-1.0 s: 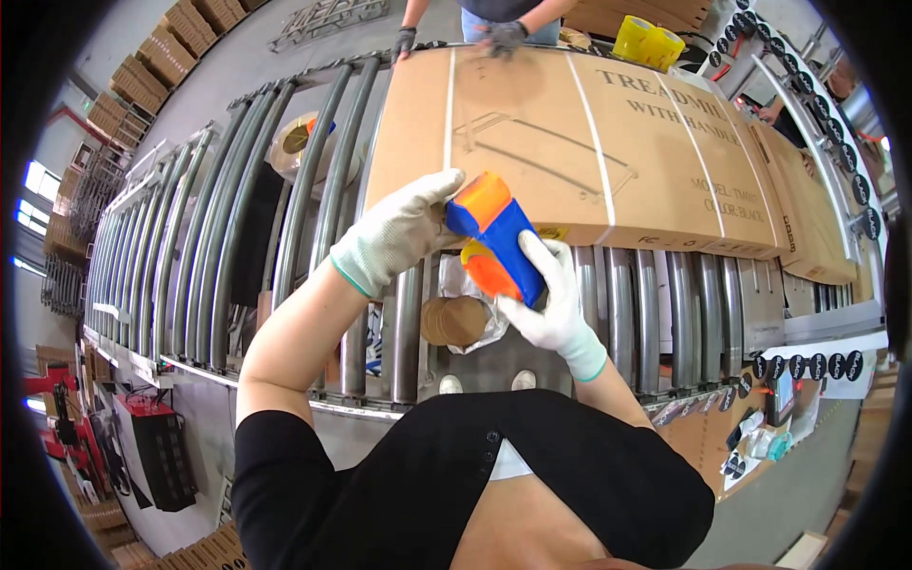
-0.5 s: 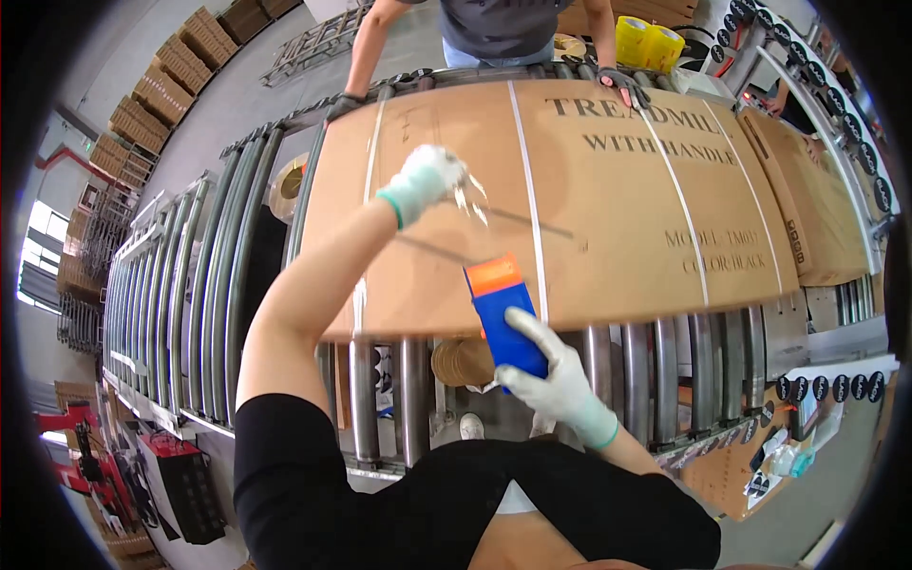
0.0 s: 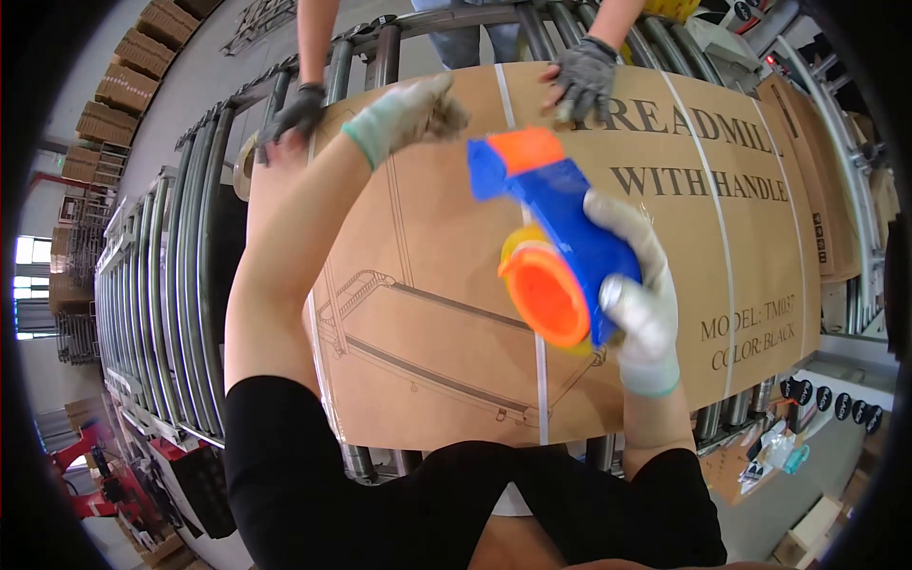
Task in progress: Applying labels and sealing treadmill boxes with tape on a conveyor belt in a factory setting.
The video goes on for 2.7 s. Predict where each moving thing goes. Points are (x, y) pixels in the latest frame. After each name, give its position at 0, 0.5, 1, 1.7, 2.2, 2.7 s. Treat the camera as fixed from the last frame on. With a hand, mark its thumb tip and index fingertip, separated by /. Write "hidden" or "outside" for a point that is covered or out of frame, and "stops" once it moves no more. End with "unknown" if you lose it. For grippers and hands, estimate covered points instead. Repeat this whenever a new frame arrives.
blue and orange tape dispenser: (556, 239) (531, 336) (488, 439) (544, 196) (553, 273) (538, 380)
left hand: (446, 79)/(459, 111) (292, 220)/(331, 255) (465, 423)/(451, 337) (441, 320)/(408, 271) (436, 305)/(407, 260) (436, 301)/(408, 258)
right hand: (598, 300)/(585, 207) (575, 408)/(583, 274) (492, 463)/(509, 348) (538, 222)/(543, 179) (542, 306)/(557, 247) (534, 406)/(538, 364)

